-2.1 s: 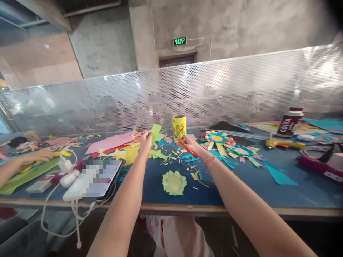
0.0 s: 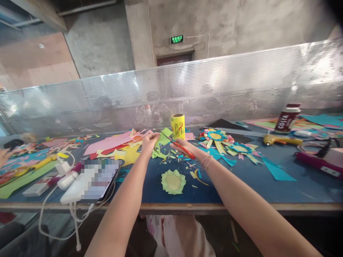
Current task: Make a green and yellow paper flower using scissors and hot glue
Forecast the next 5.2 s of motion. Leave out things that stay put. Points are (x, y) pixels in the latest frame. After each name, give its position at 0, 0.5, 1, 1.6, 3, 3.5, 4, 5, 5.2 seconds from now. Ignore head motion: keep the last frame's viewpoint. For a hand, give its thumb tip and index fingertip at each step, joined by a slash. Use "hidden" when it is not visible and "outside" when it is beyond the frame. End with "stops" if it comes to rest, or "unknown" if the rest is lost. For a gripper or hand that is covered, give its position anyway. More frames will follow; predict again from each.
red-handled scissors: (180, 146) (183, 145) hidden hidden hidden hidden (186, 155) stops
light green paper strip: (163, 138) (155, 138) (149, 143) (141, 151) stops
small green paper piece: hidden hidden hidden (164, 142) (167, 142) (168, 141) (169, 142) (171, 145) (168, 140)
left hand: (160, 135)/(160, 135) (150, 135)/(150, 135) (141, 136)/(144, 137) (166, 140)/(163, 146) unknown
right hand: (169, 146)/(175, 148) (174, 140)/(179, 140) (174, 145)/(174, 144) (169, 144)/(166, 143) (171, 143)/(169, 144) (172, 143)/(170, 144) (182, 140)/(181, 145) (175, 146)/(171, 146) (172, 142)/(169, 141)

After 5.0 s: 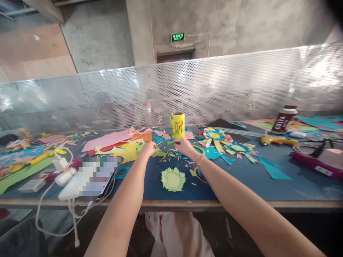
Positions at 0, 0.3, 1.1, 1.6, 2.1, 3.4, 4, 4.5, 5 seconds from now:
small green paper piece: (170, 143) (168, 138) (170, 139) (171, 139) (171, 139) (171, 139) (170, 139) (172, 138) (171, 135)
left hand: (154, 152)/(157, 150) (162, 140)/(163, 142) (169, 142)/(169, 140) (169, 142)/(171, 139) (169, 142)/(172, 139) (174, 142)/(172, 140) (170, 140)/(170, 139) (171, 140)/(170, 138) (171, 137)/(170, 135)
right hand: (174, 145)/(171, 144) (172, 140)/(169, 139) (170, 140)/(170, 139) (170, 140)/(173, 139) (171, 139)/(173, 139) (171, 137)/(174, 137) (173, 137)/(170, 137) (174, 136)/(173, 134) (172, 137)/(174, 134)

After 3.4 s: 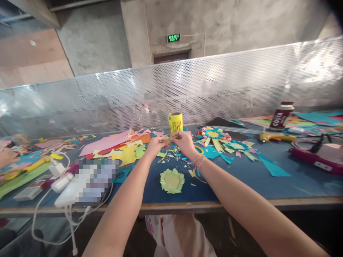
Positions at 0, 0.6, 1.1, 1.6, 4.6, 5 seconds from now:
small green paper piece: (169, 140) (168, 140) (170, 138) (169, 136) (154, 131) (163, 135)
left hand: (172, 143)/(171, 141) (168, 140)/(169, 140) (169, 141)/(168, 139) (169, 138)/(168, 136) (157, 134)/(153, 138) (165, 137)/(164, 137)

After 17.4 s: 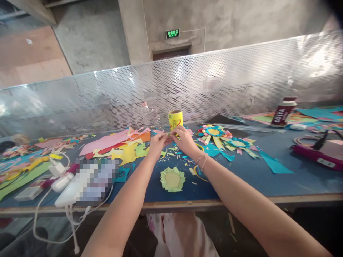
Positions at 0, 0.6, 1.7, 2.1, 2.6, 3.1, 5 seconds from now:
left hand: (170, 134)/(171, 135) (171, 134)/(172, 136) (171, 135)/(172, 135) (171, 136)/(171, 137) (171, 136)/(169, 136) (168, 136)/(167, 135) (168, 136)/(164, 138)
right hand: (172, 135)/(170, 136) (171, 134)/(172, 136) (171, 135)/(171, 134) (171, 136)/(170, 138) (171, 135)/(170, 133) (170, 135)/(170, 133) (183, 133)/(183, 137)

